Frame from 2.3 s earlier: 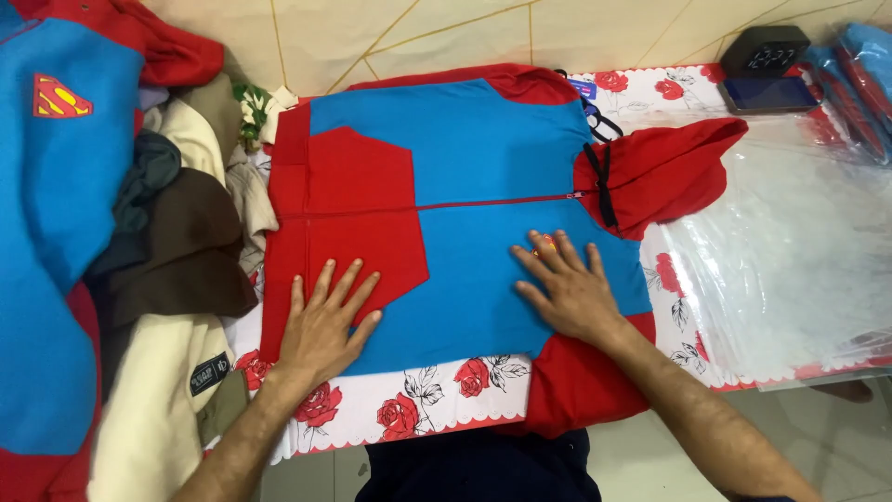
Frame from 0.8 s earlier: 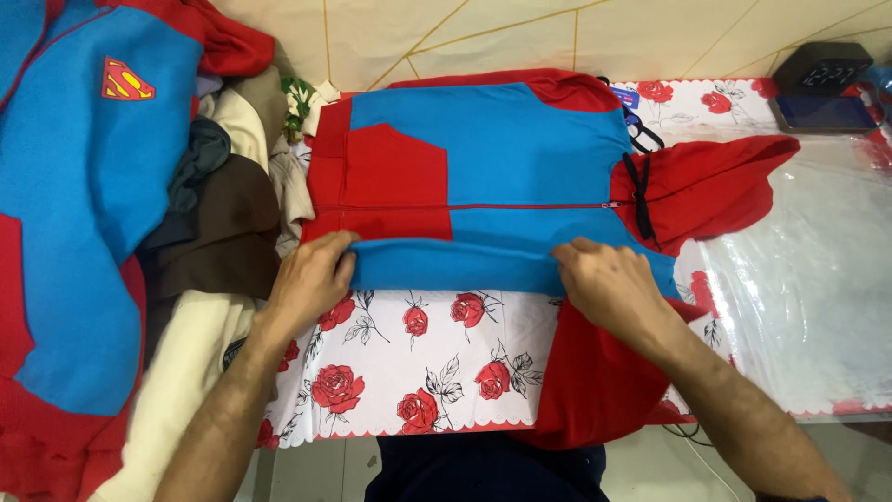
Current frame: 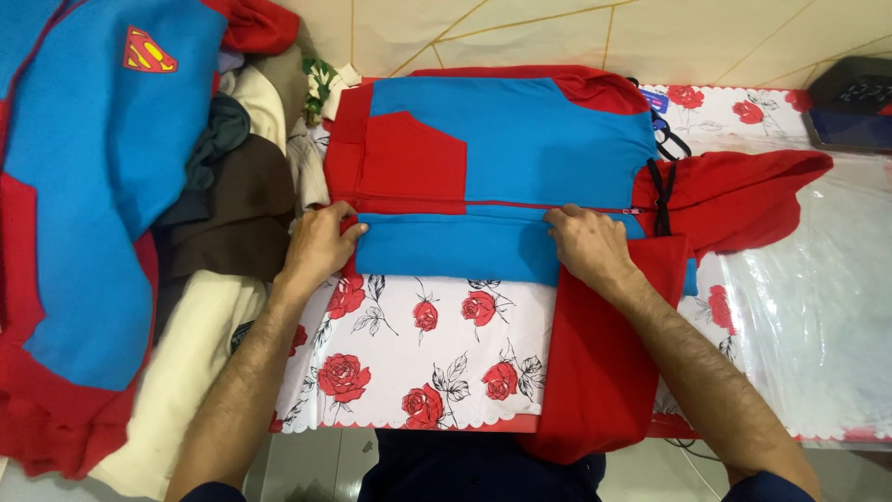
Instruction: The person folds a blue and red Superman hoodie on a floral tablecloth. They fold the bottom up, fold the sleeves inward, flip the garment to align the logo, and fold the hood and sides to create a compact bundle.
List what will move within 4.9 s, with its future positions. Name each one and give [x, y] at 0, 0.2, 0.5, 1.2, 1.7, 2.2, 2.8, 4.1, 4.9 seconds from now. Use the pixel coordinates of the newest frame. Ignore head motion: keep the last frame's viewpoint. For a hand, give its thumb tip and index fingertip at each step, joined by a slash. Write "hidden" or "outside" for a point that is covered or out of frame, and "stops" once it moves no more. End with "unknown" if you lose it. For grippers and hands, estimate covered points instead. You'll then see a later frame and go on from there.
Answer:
left hand: [360, 227]/[354, 217] [364, 230]/[350, 220] [418, 240]/[415, 213] [481, 276]/[491, 235] [407, 253]/[399, 216] [548, 293]/[536, 280] [555, 260]/[558, 257] [504, 292]/[503, 294] [406, 227]/[405, 232]
right hand: [556, 231]/[551, 222] [551, 229]/[547, 221] [596, 222]/[593, 210] [484, 269]/[495, 229] [497, 283]/[498, 244] [573, 277]/[559, 269] [639, 239]/[627, 222] [557, 227]/[549, 223] [577, 218]/[572, 201]

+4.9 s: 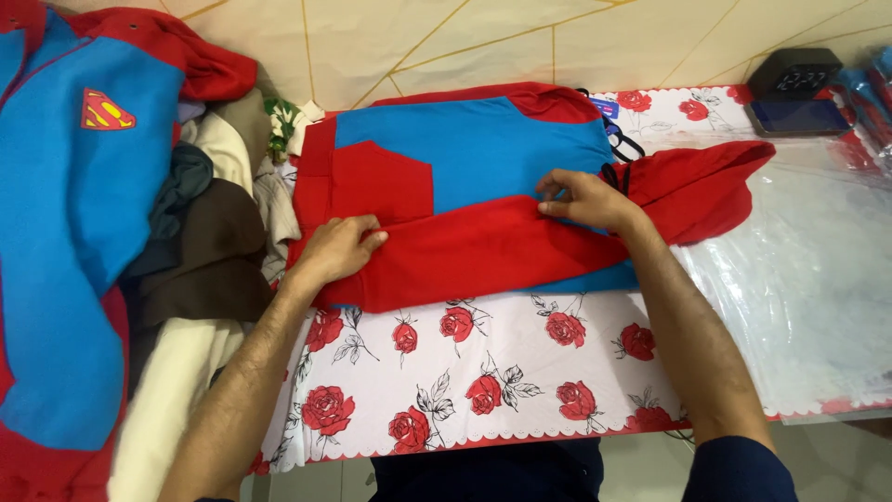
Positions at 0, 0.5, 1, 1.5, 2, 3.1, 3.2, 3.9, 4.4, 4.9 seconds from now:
blue and red Superman hoodie: [481, 212] [488, 214] [494, 211] [499, 209] [497, 204] [478, 200] [478, 200] [497, 220] [498, 224] [497, 215]
left hand: [381, 234]/[382, 239] [375, 215]/[377, 224] [445, 206]/[436, 198] [543, 198]/[528, 202] [532, 188]/[513, 201] [408, 249]/[400, 215] [408, 248]/[399, 215] [387, 145]/[382, 119] [364, 132]/[365, 115] [353, 174]/[374, 168]
right hand: [542, 209]/[536, 194] [641, 267]/[628, 252] [609, 241]/[608, 230] [582, 244]/[595, 244] [586, 243]/[605, 241] [491, 246]/[488, 213] [510, 242]/[506, 208] [556, 132]/[557, 118] [513, 121]/[507, 108] [529, 158]/[525, 161]

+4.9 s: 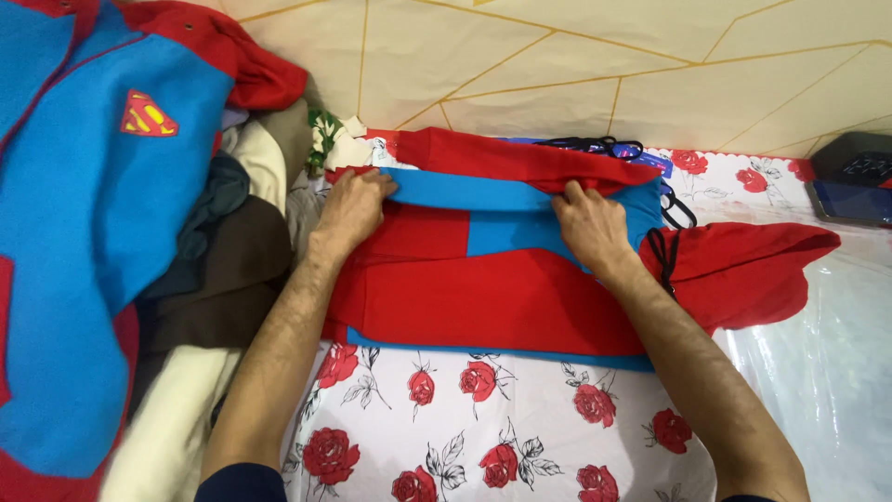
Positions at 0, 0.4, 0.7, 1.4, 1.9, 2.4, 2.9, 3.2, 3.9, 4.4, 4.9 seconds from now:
left hand: [377, 196]/[400, 193] [381, 231]/[394, 223] [381, 240]/[388, 219] [469, 222]/[467, 199] [576, 253]/[565, 251] [564, 255]/[557, 259] [506, 181]/[510, 177] [520, 148]/[502, 143] [447, 176]/[440, 168] [451, 178]/[440, 176] [452, 179]/[430, 180]
right hand: [565, 207]/[560, 208] [568, 243]/[564, 248] [565, 255]/[561, 253] [614, 237]/[621, 204] [633, 223]/[633, 220] [644, 196]/[641, 192] [638, 209]/[633, 208] [636, 212]/[630, 213] [603, 207]/[613, 205] [575, 247]/[579, 254] [574, 270]/[581, 260]

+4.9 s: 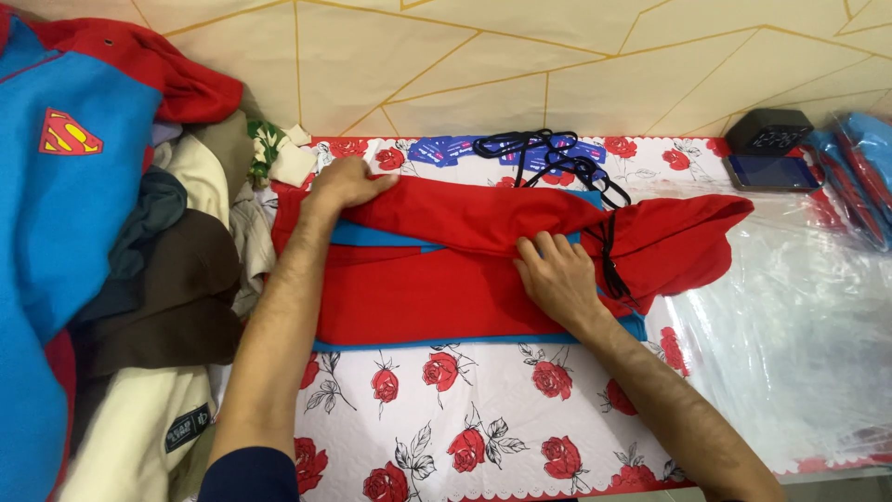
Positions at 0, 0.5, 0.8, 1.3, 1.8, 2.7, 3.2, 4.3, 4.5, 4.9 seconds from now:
blue and red Superman hoodie: [471, 259] [470, 257] [469, 251] [468, 249] [469, 251] [477, 284] [458, 291] stops
bunch of black drawstrings: [548, 156] [548, 156] [548, 156] [548, 156] [548, 156] [548, 156] [548, 156] [535, 143] [540, 142] [525, 139]
left hand: [393, 181]/[373, 185] [356, 167]/[346, 165] [345, 182]/[335, 178] [352, 193]/[332, 166] [412, 250]/[402, 216] [399, 293]/[384, 252] [421, 288]/[409, 250] [415, 292]/[405, 254] stops
right hand: [519, 259]/[524, 249] [493, 263]/[492, 246] [577, 187]/[581, 173] [547, 188]/[561, 164] [484, 242]/[488, 205] [503, 296]/[508, 244] [497, 211]/[505, 203] [495, 179]/[502, 161] [496, 154]/[507, 133] [539, 166]/[540, 161]

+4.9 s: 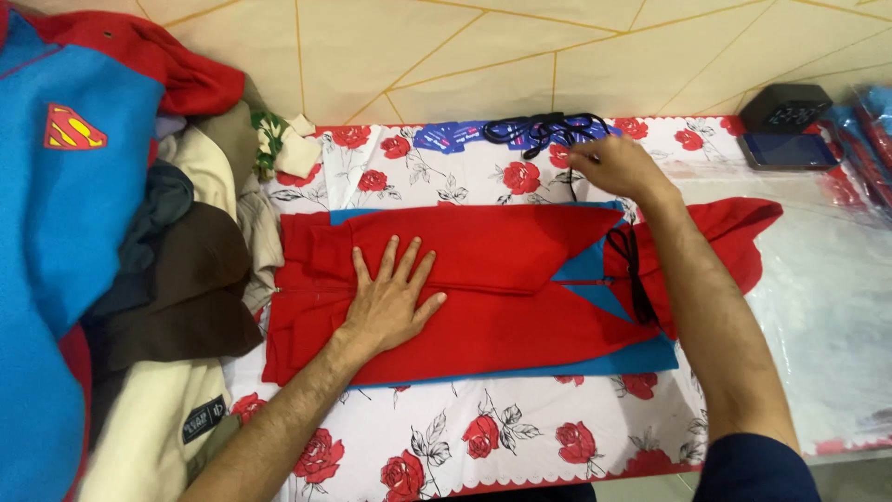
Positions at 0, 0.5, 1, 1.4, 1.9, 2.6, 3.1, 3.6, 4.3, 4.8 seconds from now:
blue and red Superman hoodie: [485, 290] [485, 290] [485, 290] [485, 290] [485, 290] [485, 290] [495, 295] [493, 283] [499, 266] [524, 359]
bunch of black drawstrings: [552, 134] [560, 133] [561, 134] [563, 135] [559, 132] [580, 162] stops
left hand: [443, 296]/[431, 256] [443, 298]/[431, 257] [443, 295]/[432, 255] [445, 298]/[434, 259] [445, 300]/[434, 259] [446, 363]/[446, 292] [369, 386]/[408, 318] [394, 366]/[423, 301] [361, 296]/[378, 272] [388, 365]/[429, 341]
right hand: [566, 161]/[566, 155] [540, 155]/[555, 139] [574, 166]/[578, 157] [564, 173]/[592, 156] [555, 152]/[574, 141] [535, 382]/[517, 294] [565, 366]/[529, 306] [590, 338]/[534, 311] [577, 299]/[534, 273] [607, 368]/[568, 362]

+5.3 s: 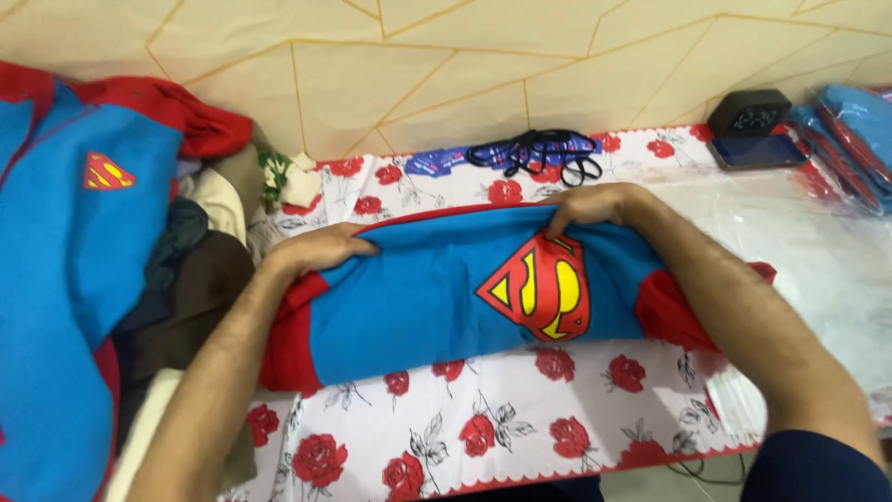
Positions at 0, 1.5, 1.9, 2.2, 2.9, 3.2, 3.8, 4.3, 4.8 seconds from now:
blue and red Superman hoodie: [481, 286] [473, 273] [475, 275] [474, 275] [473, 288] [470, 284] [467, 276] [470, 270] [469, 268]
left hand: [387, 248]/[396, 238] [337, 186]/[343, 187] [326, 138]/[323, 140] [329, 131]/[324, 128] [423, 239]/[417, 204] [421, 206]/[426, 200] [341, 195]/[331, 190] [327, 196]/[319, 192] [327, 191]/[315, 188]
right hand: [538, 247]/[519, 227] [562, 186]/[566, 179] [562, 160]/[568, 149] [560, 145]/[573, 143] [497, 210]/[477, 189] [474, 203]/[469, 200] [475, 175]/[494, 158] [557, 169]/[586, 157] [569, 170]/[587, 168]

